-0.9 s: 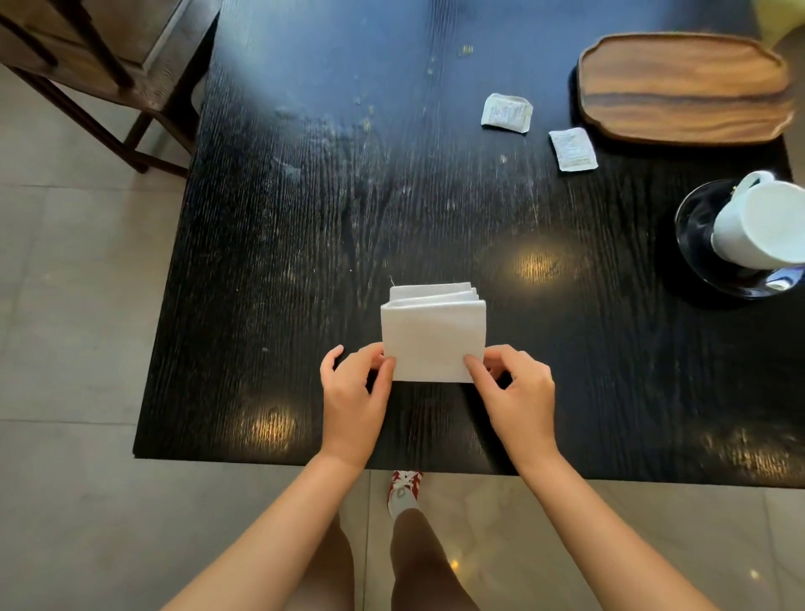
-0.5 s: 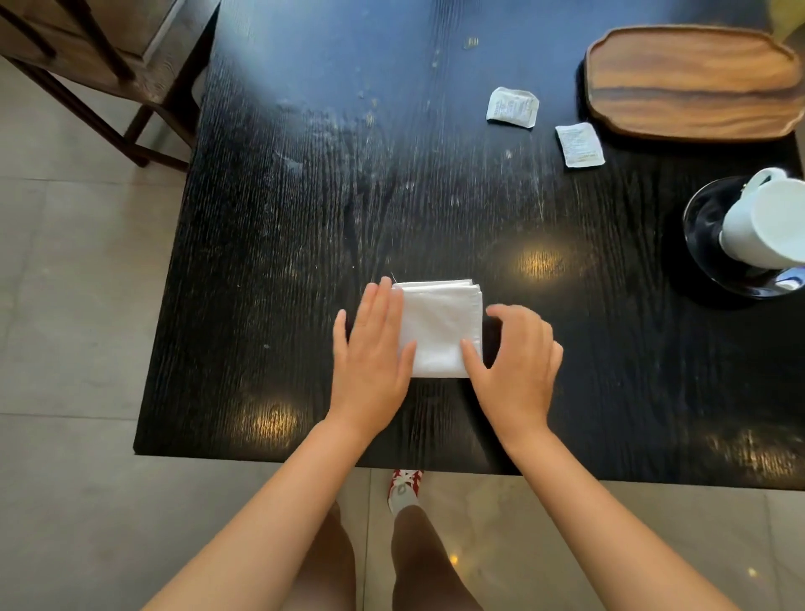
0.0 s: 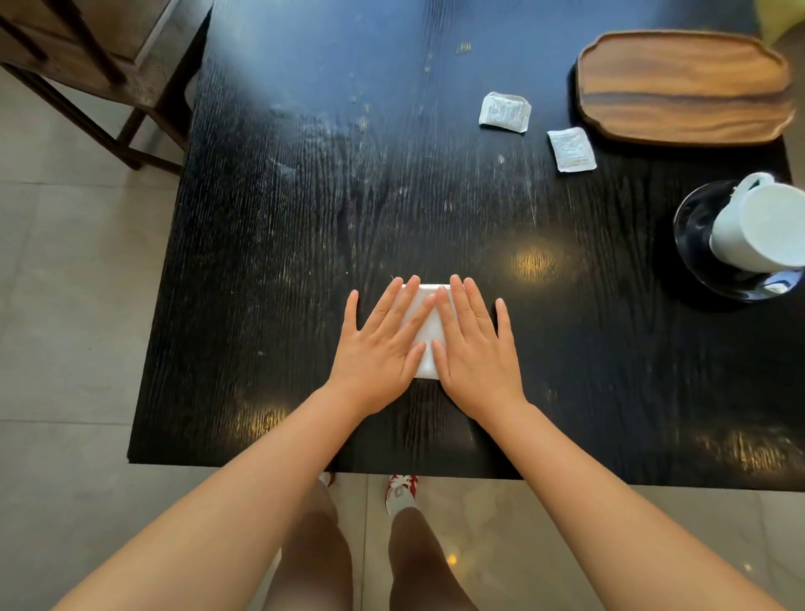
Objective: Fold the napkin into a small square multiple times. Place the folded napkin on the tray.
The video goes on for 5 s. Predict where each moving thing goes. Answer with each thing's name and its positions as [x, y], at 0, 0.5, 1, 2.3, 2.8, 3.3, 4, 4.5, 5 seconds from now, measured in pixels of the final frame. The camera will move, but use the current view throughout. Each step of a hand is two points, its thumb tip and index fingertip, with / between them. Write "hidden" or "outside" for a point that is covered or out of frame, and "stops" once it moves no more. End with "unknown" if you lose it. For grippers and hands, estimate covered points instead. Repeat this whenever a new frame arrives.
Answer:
white cloth napkin: [429, 330] [427, 338] [428, 347] [502, 401] [573, 438] [781, 246] [740, 61] [666, 81] [672, 80]
left hand: [419, 339]/[423, 291] [388, 337]/[387, 316] [398, 326]/[400, 321] [441, 415]/[446, 368] [490, 424]/[506, 363] [709, 237]/[711, 205] [682, 79]/[713, 55] [628, 99]/[635, 77] [682, 87]/[659, 42]
right hand: [438, 336]/[448, 289] [438, 345]/[450, 295] [440, 351]/[448, 300] [564, 394]/[568, 390] [653, 491]/[646, 435] outside [781, 71]/outside [707, 72]/[704, 66] [695, 79]/[677, 57]

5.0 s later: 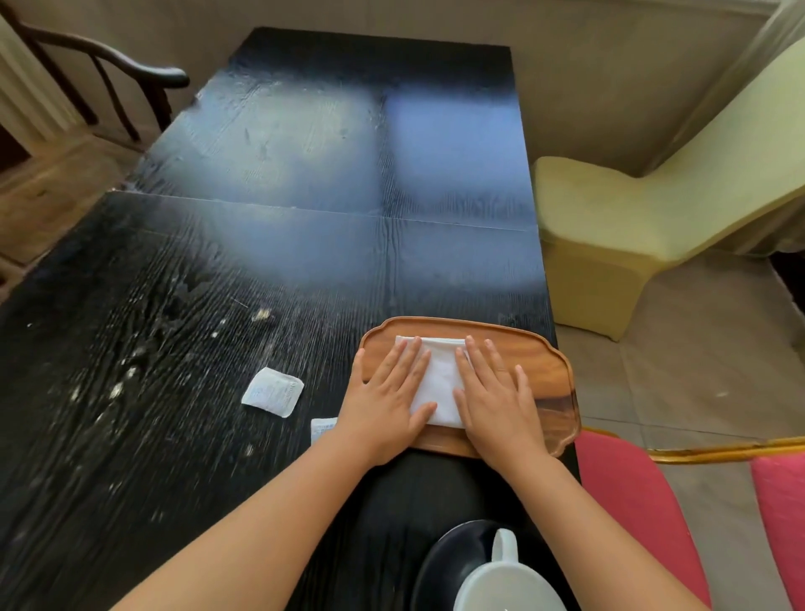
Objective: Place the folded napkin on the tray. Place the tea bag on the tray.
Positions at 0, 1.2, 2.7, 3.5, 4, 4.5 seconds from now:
small white tea bag: [273, 392] [219, 468] outside [537, 554] [537, 399] [525, 395]
small white tea bag: [323, 431] [322, 502] outside [522, 530] [531, 396] [520, 393]
left hand: [430, 401]/[423, 343] [209, 462]/[211, 470] outside [504, 515]/[533, 493] [534, 450]/[538, 391] [537, 460]/[532, 398]
right hand: [458, 386]/[459, 349] [309, 489]/[325, 474] outside [550, 538]/[543, 508] [535, 398]/[547, 390] [532, 382]/[536, 391]

